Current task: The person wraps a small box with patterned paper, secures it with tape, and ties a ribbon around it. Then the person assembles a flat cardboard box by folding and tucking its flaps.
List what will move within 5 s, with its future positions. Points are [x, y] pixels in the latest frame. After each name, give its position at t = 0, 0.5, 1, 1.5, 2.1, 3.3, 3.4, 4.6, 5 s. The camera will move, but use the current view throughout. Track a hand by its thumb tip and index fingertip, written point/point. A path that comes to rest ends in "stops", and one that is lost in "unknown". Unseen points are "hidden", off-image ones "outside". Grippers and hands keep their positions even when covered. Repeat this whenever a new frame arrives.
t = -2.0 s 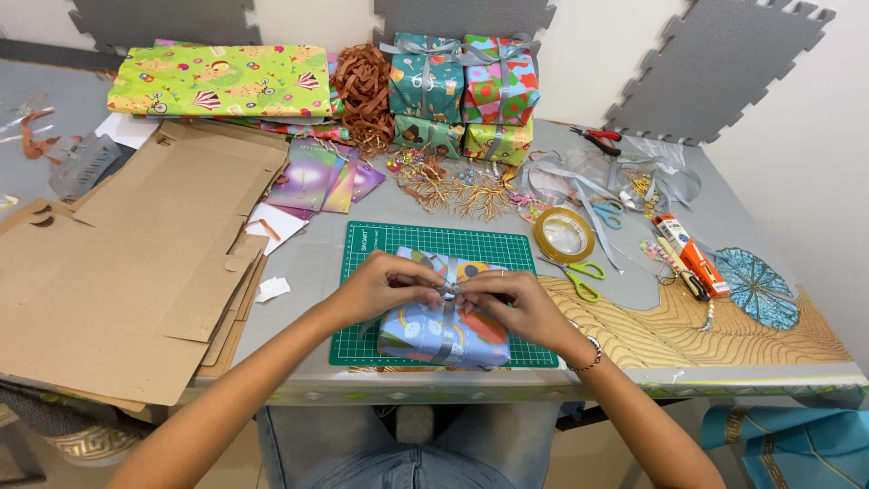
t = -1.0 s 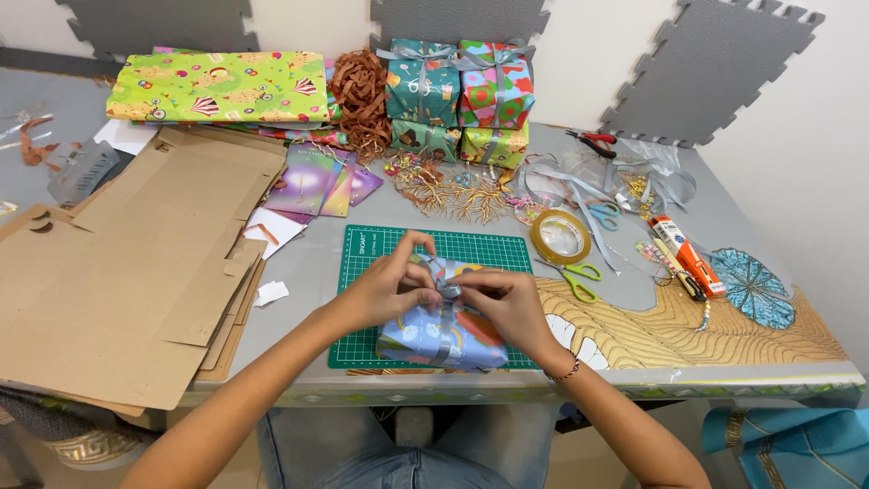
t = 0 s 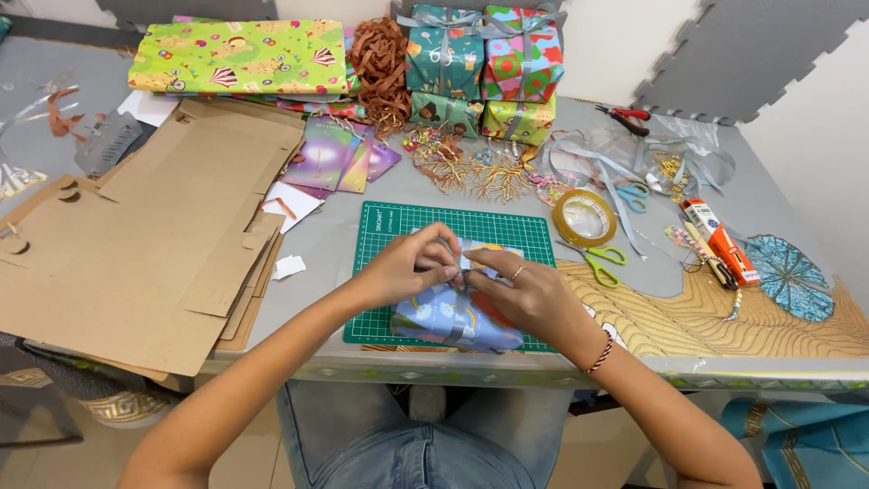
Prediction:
blue patterned gift box: [456, 300] [457, 298] [454, 295] [454, 293] [455, 287] [456, 282] [455, 282] [440, 296] [436, 304]
silver-grey ribbon: [460, 277] [464, 268] [461, 268] [460, 267] [461, 267] [457, 268] [457, 269] [443, 281] [440, 298]
left hand: [454, 274]/[456, 247] [458, 259]/[477, 253] [461, 262]/[471, 257] [445, 246]/[441, 251] [430, 226]/[424, 232] [413, 271]/[410, 281] [424, 267]/[442, 251] [389, 302]/[366, 252] [410, 339]/[369, 253]
right hand: [477, 281]/[467, 277] [482, 283]/[469, 274] [481, 281]/[468, 271] [485, 286]/[477, 281] [498, 302]/[498, 309] [528, 290]/[507, 274] [507, 284]/[495, 270] [467, 346]/[493, 266] [453, 389]/[523, 284]

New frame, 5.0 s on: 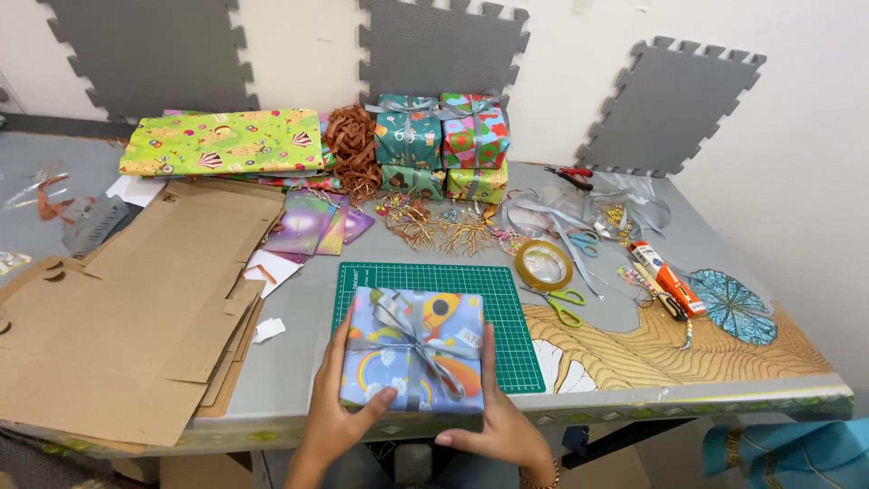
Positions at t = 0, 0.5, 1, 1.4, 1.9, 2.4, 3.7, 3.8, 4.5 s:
blue patterned gift box: [414, 350] [418, 348] [474, 81] [420, 105] stops
silver-grey ribbon: [417, 344] [419, 341] [472, 55] [419, 88] stops
left hand: [392, 387]/[350, 309] [372, 410]/[346, 315] [363, 357]/[354, 322] [369, 365]/[372, 350] [359, 368]/[367, 359] [356, 368]/[365, 363] [357, 366]/[360, 356] [356, 365]/[360, 355] [333, 367]/[338, 356]
right hand: [437, 435]/[494, 328] [460, 414]/[463, 331] [444, 102]/[502, 75] [403, 135]/[430, 92] [423, 170]/[411, 144] [443, 289]/[427, 287] [475, 316]/[461, 313] [475, 316]/[461, 313] [467, 335]/[450, 335]

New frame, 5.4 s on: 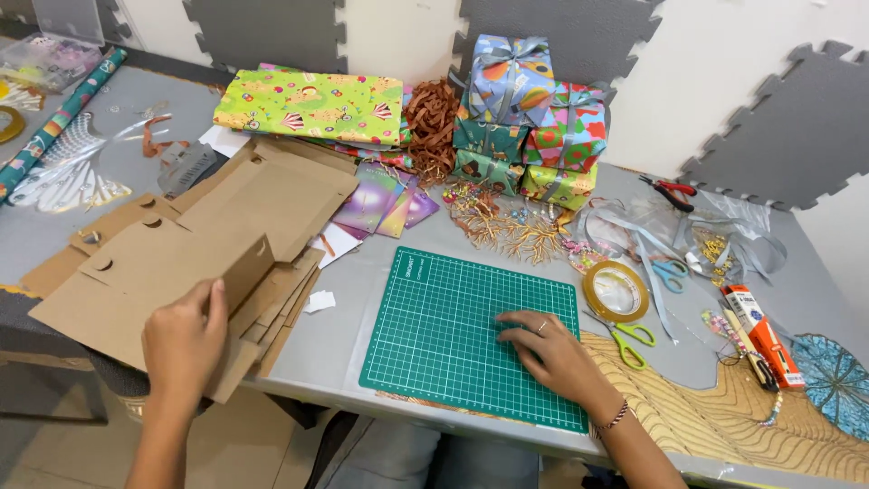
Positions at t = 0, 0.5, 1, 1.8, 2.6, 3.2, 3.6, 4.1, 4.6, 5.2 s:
brown foldable cardboard box: [197, 258] [328, 308] [475, 342] [464, 322] [470, 312] [469, 311] [465, 304] [462, 296] [453, 309] [436, 318]
left hand: [218, 289]/[220, 291] [367, 342]/[365, 324] outside/[515, 432] [488, 418]/[481, 423] [487, 410]/[496, 392] [483, 404]/[516, 368] [497, 403]/[496, 365] [490, 385]/[519, 348] [505, 369]/[499, 366] [492, 341]/[492, 337]
right hand: [515, 344]/[499, 343] [529, 338]/[509, 336] [561, 315]/[570, 284] [546, 407]/[533, 401] [507, 405]/[503, 404] [511, 407]/[512, 404] [528, 387]/[524, 363] [533, 327]/[527, 321] [520, 340]/[503, 310] [523, 361]/[499, 349]

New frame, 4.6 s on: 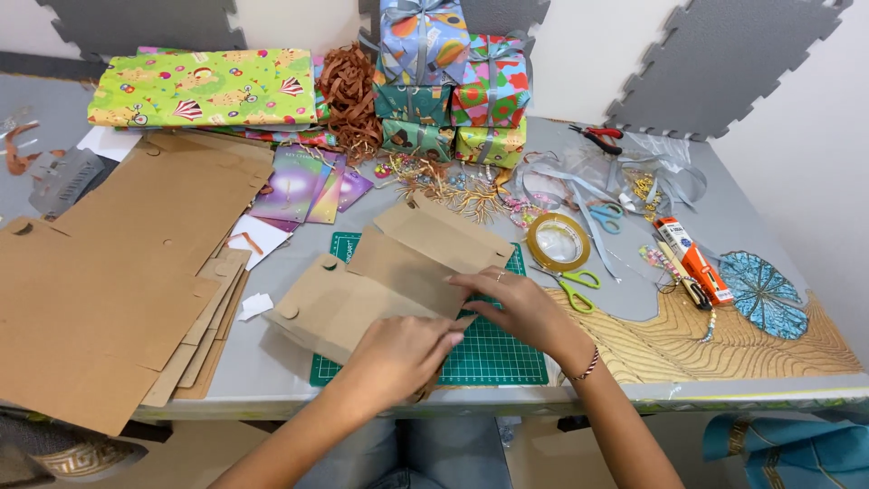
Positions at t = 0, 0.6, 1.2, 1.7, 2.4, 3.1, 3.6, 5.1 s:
brown foldable cardboard box: [394, 288] [377, 301] [377, 295] [374, 297] [380, 297] [377, 302] [373, 299] [391, 316]
left hand: [457, 339]/[452, 337] [443, 313]/[443, 309] [431, 312]/[433, 309] [437, 309]/[440, 305] [426, 317]/[428, 326] [429, 325]/[436, 329] [423, 326]/[427, 329] [288, 349]/[292, 324]
right hand: [469, 307]/[447, 280] [473, 327]/[447, 320] [463, 333]/[455, 336] [453, 325]/[447, 330] [463, 347]/[457, 347] [448, 350]/[449, 351] [446, 349]/[441, 349] [493, 300]/[473, 292]

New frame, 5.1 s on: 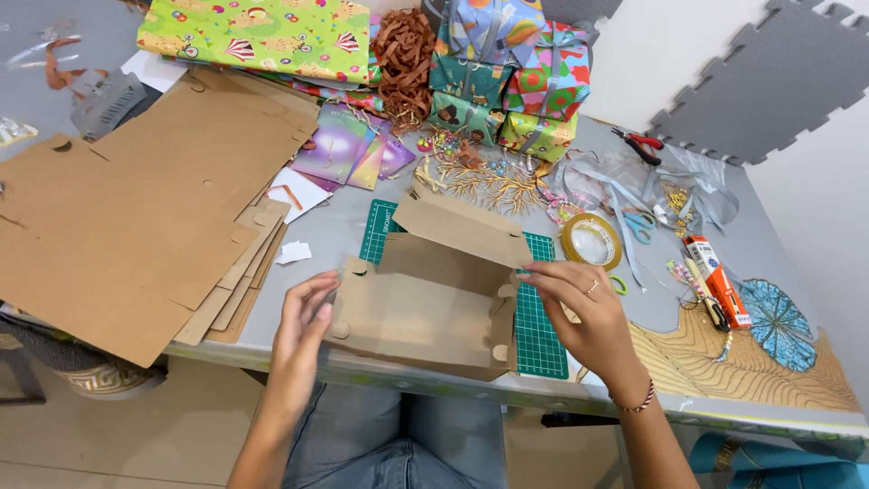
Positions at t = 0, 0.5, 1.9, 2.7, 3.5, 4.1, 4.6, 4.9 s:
brown foldable cardboard box: [434, 292] [445, 308] [456, 280] [451, 265] [435, 273] [434, 278] stops
left hand: [328, 309]/[331, 284] [326, 327]/[332, 315] [476, 388]/[475, 372] [485, 329]/[495, 329] [484, 338]/[500, 337] [488, 340]/[506, 342] [504, 329]/[515, 332] [501, 328]/[513, 330]
right hand: [539, 291]/[522, 280] [464, 383]/[441, 388] [496, 353]/[504, 338] [470, 385]/[457, 372] [508, 354]/[496, 354] [519, 353]/[501, 357] [515, 345]/[512, 360] [527, 352]/[513, 358]

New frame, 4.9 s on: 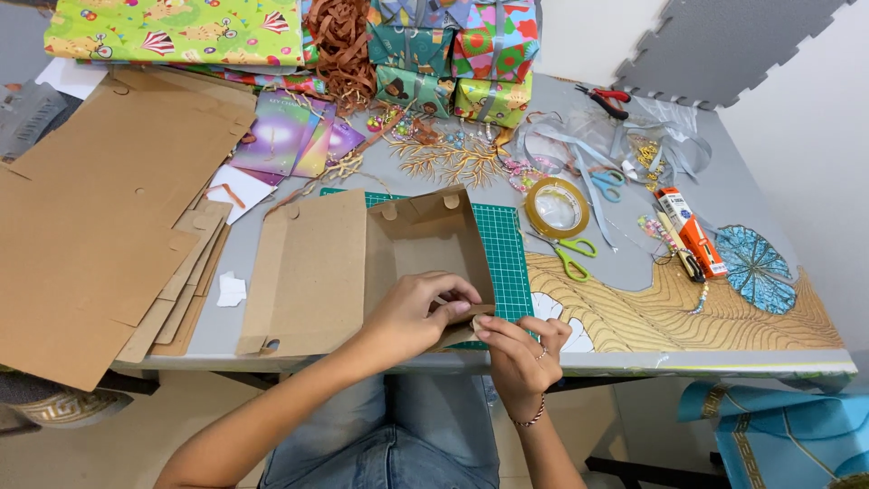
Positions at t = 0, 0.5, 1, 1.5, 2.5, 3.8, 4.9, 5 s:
brown foldable cardboard box: [388, 269] [385, 271] [386, 272] [378, 277] [373, 274] [380, 275] [466, 247] [482, 238]
left hand: [464, 307]/[477, 307] [468, 306]/[471, 310] [470, 317]/[489, 316] [465, 321]/[475, 317] [410, 320]/[413, 324] [401, 333]/[416, 299] [424, 256]/[478, 186] [438, 268]/[505, 210]
right hand: [493, 327]/[479, 336] [491, 327]/[479, 337] [487, 322]/[482, 336] [479, 316]/[484, 304] [416, 331]/[412, 342] [419, 316]/[416, 294] [403, 296]/[418, 306] [412, 290]/[427, 305]

